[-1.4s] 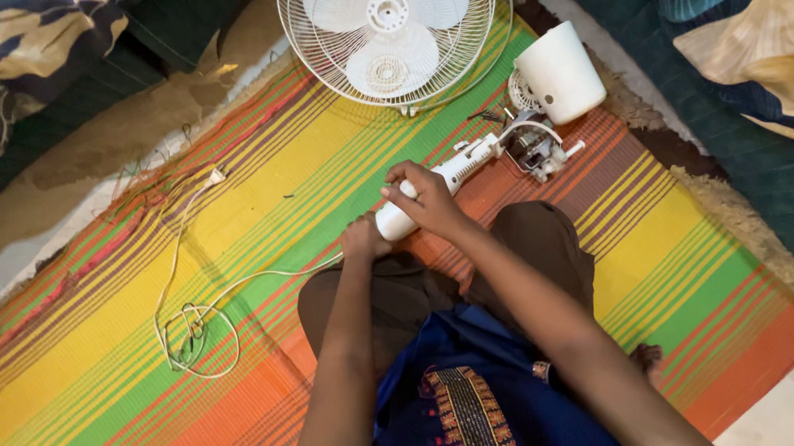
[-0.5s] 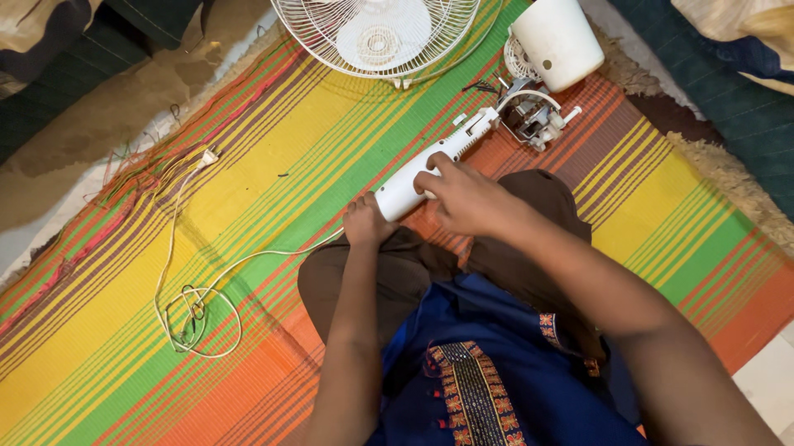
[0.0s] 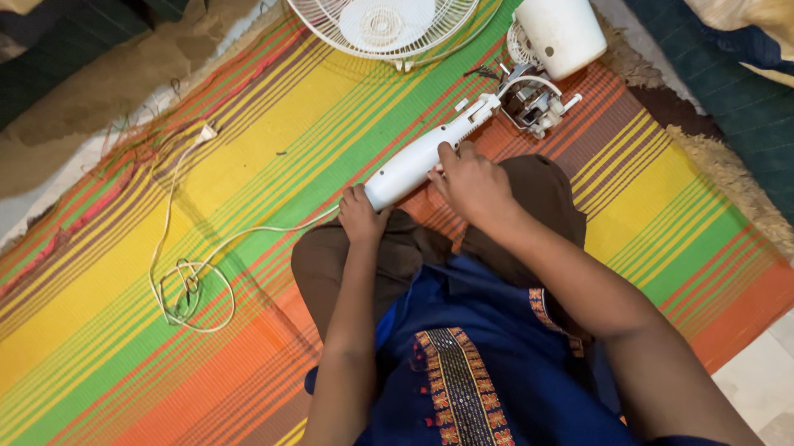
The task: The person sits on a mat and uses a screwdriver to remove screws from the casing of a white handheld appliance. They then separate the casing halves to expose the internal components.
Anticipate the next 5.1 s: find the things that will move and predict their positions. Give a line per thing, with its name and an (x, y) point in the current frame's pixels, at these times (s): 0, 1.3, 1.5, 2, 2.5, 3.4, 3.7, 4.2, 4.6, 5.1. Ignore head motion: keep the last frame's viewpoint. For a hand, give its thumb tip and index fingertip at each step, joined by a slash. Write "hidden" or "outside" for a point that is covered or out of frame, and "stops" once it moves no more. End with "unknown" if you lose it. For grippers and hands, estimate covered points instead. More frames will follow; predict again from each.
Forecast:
red and white screwdriver: (440, 168) (459, 172) (457, 173) (447, 174) (446, 173) hidden hidden hidden hidden (441, 173)
left hand: (390, 209)/(360, 185) (385, 210)/(363, 188) (385, 210)/(363, 189) (385, 211)/(364, 189) (384, 213)/(364, 193) (430, 252)/(422, 239) (422, 239)/(414, 236) (420, 195)/(406, 174) (452, 184)/(438, 141) (437, 181)/(434, 152)
right hand: (436, 179)/(450, 160) (465, 182)/(466, 163) (465, 185)/(463, 164) (465, 181)/(450, 164) (451, 184)/(456, 168) (440, 182)/(437, 184) (434, 193)/(428, 174) (454, 176)/(444, 164) (452, 181)/(435, 167) (444, 184)/(436, 160)

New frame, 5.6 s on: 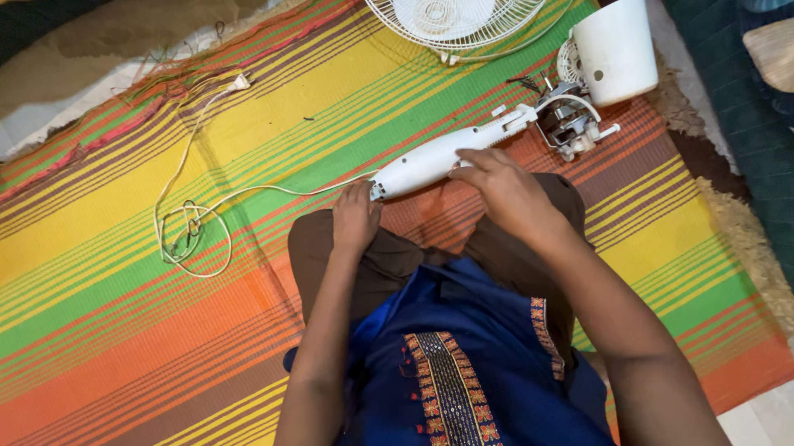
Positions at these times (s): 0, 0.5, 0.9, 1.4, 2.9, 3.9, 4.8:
red and white screwdriver: (463, 164) (463, 176) (462, 179) (472, 189) (476, 194) (467, 189) (463, 186)
left hand: (382, 206)/(372, 181) (390, 214)/(381, 182) (387, 214)/(381, 183) (388, 222)/(381, 183) stops
right hand: (484, 187)/(455, 173) (474, 188)/(467, 168) (476, 194)/(464, 189) (476, 210)/(478, 200) (495, 219)/(477, 201) (482, 214)/(465, 194) (466, 195)/(458, 178)

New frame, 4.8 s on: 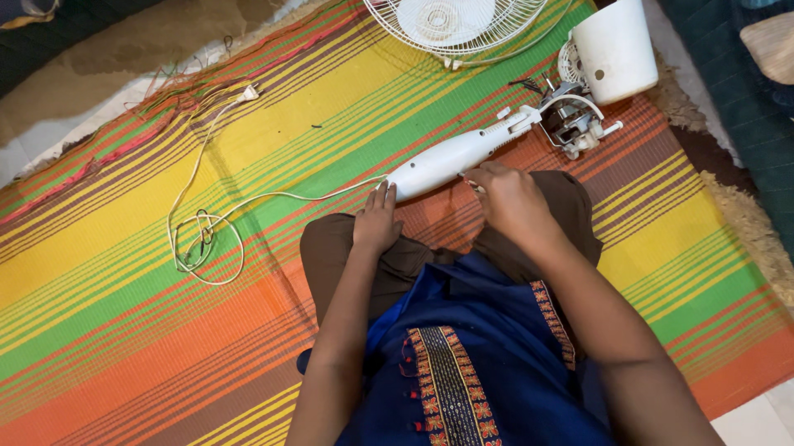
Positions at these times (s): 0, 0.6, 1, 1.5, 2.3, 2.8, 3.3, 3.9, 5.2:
white fan column with attached motor: (462, 151) (456, 151) (456, 146) (456, 146) (458, 138) (454, 136) (452, 137) (450, 139) (451, 145)
red and white screwdriver: (474, 183) (463, 179) (465, 186) (468, 193) (461, 195) (451, 167) (463, 178) (454, 193) (463, 218)
left hand: (400, 225)/(391, 184) (430, 209)/(417, 171) (461, 192)/(467, 170) (476, 215)/(479, 201) (401, 197)/(384, 154) (399, 193)/(383, 154) (393, 185)/(383, 156) (383, 184)/(376, 159) (381, 193)/(376, 167)
right hand: (478, 191)/(469, 175) (482, 199)/(459, 184) (479, 206)/(460, 190) (475, 207)/(495, 205) (458, 206)/(476, 208) (455, 178)/(471, 174) (463, 180)/(484, 193) (458, 209)/(468, 208) (465, 237)/(470, 213)

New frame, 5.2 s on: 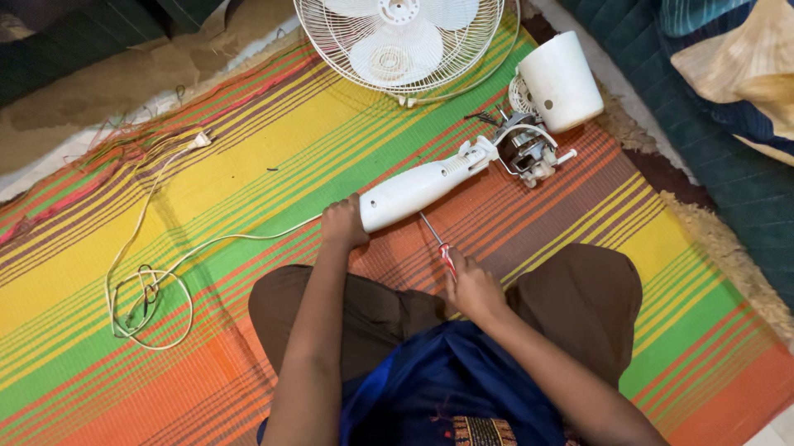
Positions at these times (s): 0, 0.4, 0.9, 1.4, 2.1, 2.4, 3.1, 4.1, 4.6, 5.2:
red and white screwdriver: (445, 254) (450, 241) (445, 224) (437, 204) (440, 193) (459, 187) (444, 182) (430, 170) (420, 181) (427, 191)
right hand: (448, 273)/(452, 248) (454, 258)/(452, 238) (460, 246)/(465, 235) (439, 219)/(447, 186) (463, 215)/(447, 208) (495, 214)/(471, 200) (474, 209)/(455, 197) (430, 195)/(432, 195) (431, 194)/(435, 191) (421, 205)/(417, 186)

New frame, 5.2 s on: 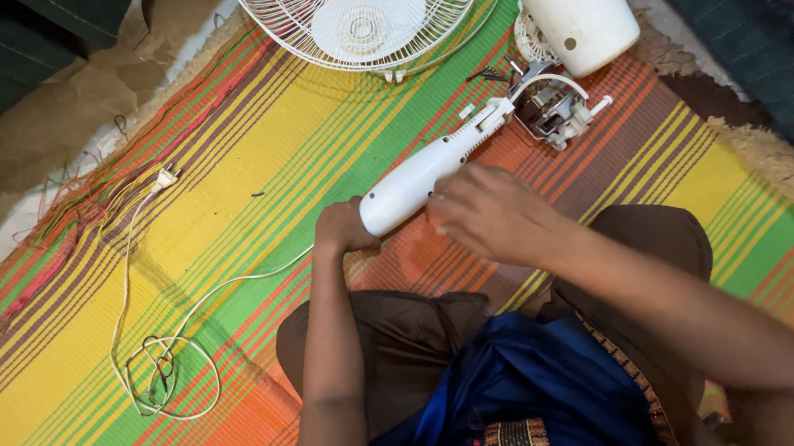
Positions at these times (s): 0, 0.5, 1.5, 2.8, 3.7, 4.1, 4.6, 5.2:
red and white screwdriver: (448, 209) (457, 218) (472, 236) (477, 250) (464, 230) (469, 227) (471, 245) (466, 250)
right hand: (446, 230)/(437, 210) (456, 240)/(455, 231) (476, 262)/(491, 235) (492, 288)/(494, 252) (480, 272)/(468, 238) (473, 274)/(468, 235) (480, 265)/(472, 253) (483, 294)/(482, 249)

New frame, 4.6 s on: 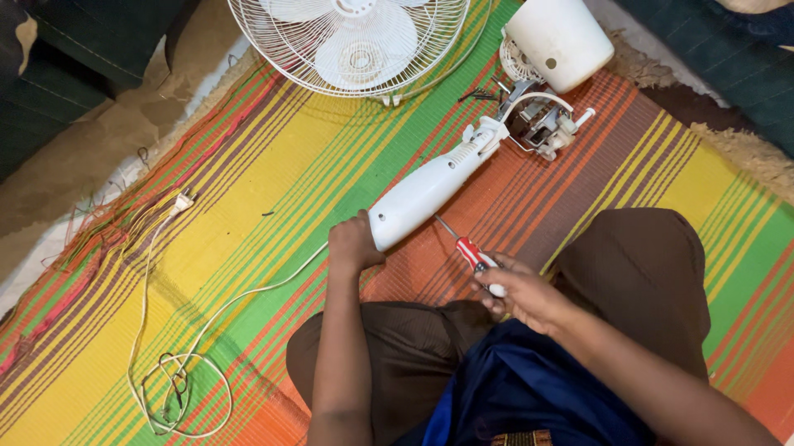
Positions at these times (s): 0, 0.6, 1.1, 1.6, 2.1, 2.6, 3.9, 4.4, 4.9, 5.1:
red and white screwdriver: (471, 254) (467, 260) (474, 259) (474, 263) (481, 253) (503, 250) (460, 231) (453, 224) (459, 235) (464, 237)
right hand: (481, 272)/(474, 263) (487, 302)/(483, 258) (491, 297)/(487, 256) (481, 288)/(482, 269) (508, 288)/(495, 252) (532, 280)/(519, 249) (487, 260)/(474, 238) (473, 248)/(469, 236) (473, 266)/(467, 241) (474, 266)/(466, 247)

